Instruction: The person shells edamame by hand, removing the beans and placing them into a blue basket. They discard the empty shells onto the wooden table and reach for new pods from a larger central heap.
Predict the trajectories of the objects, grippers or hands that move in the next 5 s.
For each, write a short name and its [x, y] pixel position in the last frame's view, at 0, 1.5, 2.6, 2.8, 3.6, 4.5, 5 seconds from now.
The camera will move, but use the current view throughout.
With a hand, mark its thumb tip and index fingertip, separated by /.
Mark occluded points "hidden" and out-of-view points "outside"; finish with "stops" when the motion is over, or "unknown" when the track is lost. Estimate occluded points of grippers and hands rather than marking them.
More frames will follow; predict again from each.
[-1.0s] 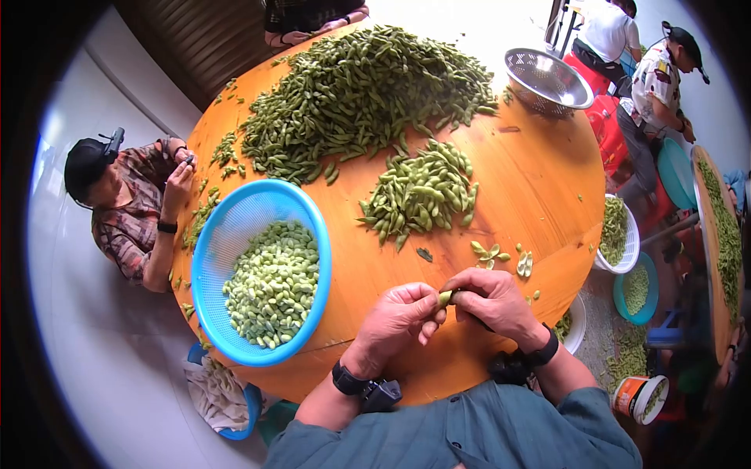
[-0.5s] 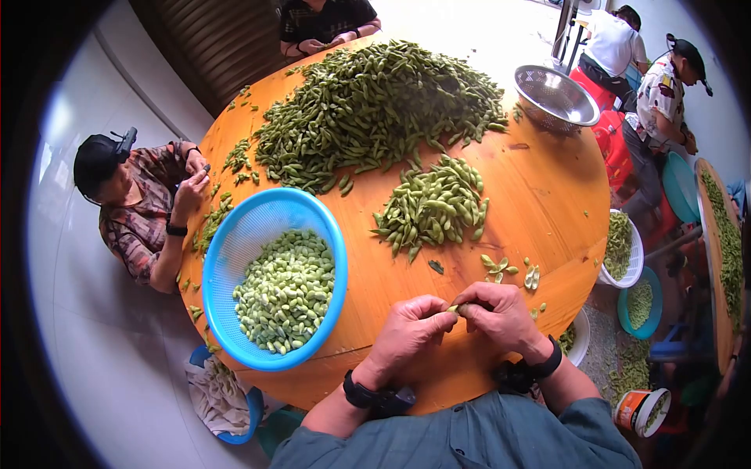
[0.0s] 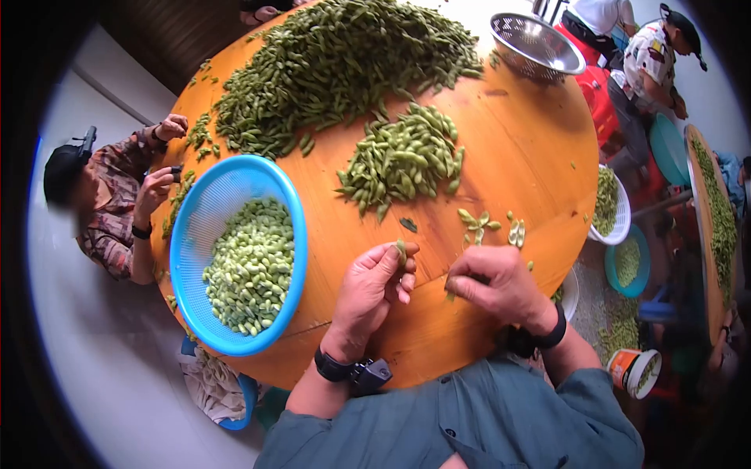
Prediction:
green edamame pod: [401, 252] [433, 271] [438, 268] [463, 259] [478, 256] hidden hidden
small dark knife: hidden [469, 294] hidden hidden hidden [449, 256] [460, 272]
left hand: [389, 245]/[409, 247] [432, 275]/[429, 271] [422, 262]/[435, 256] [404, 254]/[418, 249] [408, 185]/[395, 179] [428, 260]/[424, 257] [428, 266]/[425, 263]
right hand: [453, 287]/[454, 281] [440, 262]/[441, 258] [458, 254]/[451, 246] [476, 253]/[470, 247] [497, 251]/[491, 233] [444, 254]/[437, 244] [443, 260]/[440, 254]

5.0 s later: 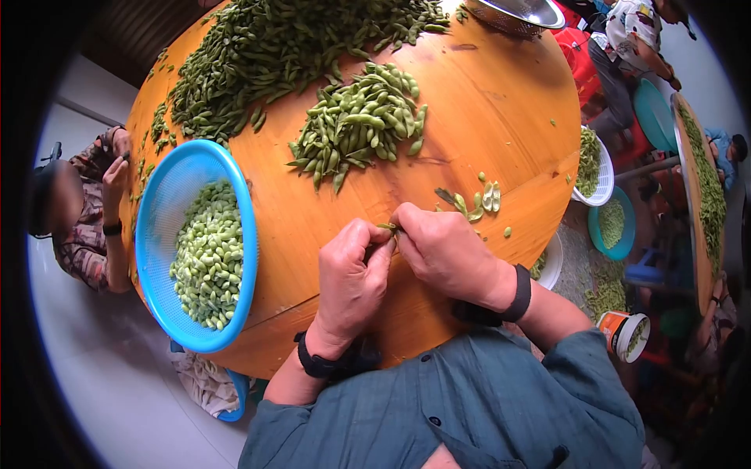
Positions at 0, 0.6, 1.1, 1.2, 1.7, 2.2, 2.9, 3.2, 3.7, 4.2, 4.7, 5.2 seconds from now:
green edamame pod: [390, 227] [395, 223] [390, 225] [391, 225] [381, 220] [380, 219] [398, 222] [402, 225] [403, 232] [404, 240] stops
small dark knife: [425, 245] [441, 266] [438, 263] [438, 263] [438, 263] [421, 227] [441, 216] [426, 225] [417, 226] hidden hidden hidden
left hand: [389, 240]/[386, 237] [392, 234]/[387, 232] [370, 221]/[383, 225] [379, 225]/[388, 227] [377, 222]/[392, 222] [385, 224]/[391, 224] [386, 227]/[389, 224] [397, 232]/[395, 224] [396, 235]/[393, 237] [392, 243]/[399, 244] [401, 244]/[395, 239] [392, 232]/[401, 238]
right hand: [406, 231]/[403, 225] [404, 226]/[399, 235] [400, 224]/[399, 236] [398, 221]/[401, 229] [396, 229]/[389, 224] [399, 227]/[396, 220] [434, 218]/[425, 200] [420, 229]/[411, 210] [420, 232]/[413, 220] [415, 242]/[413, 236] [416, 235]/[419, 236] [417, 239]/[419, 240]

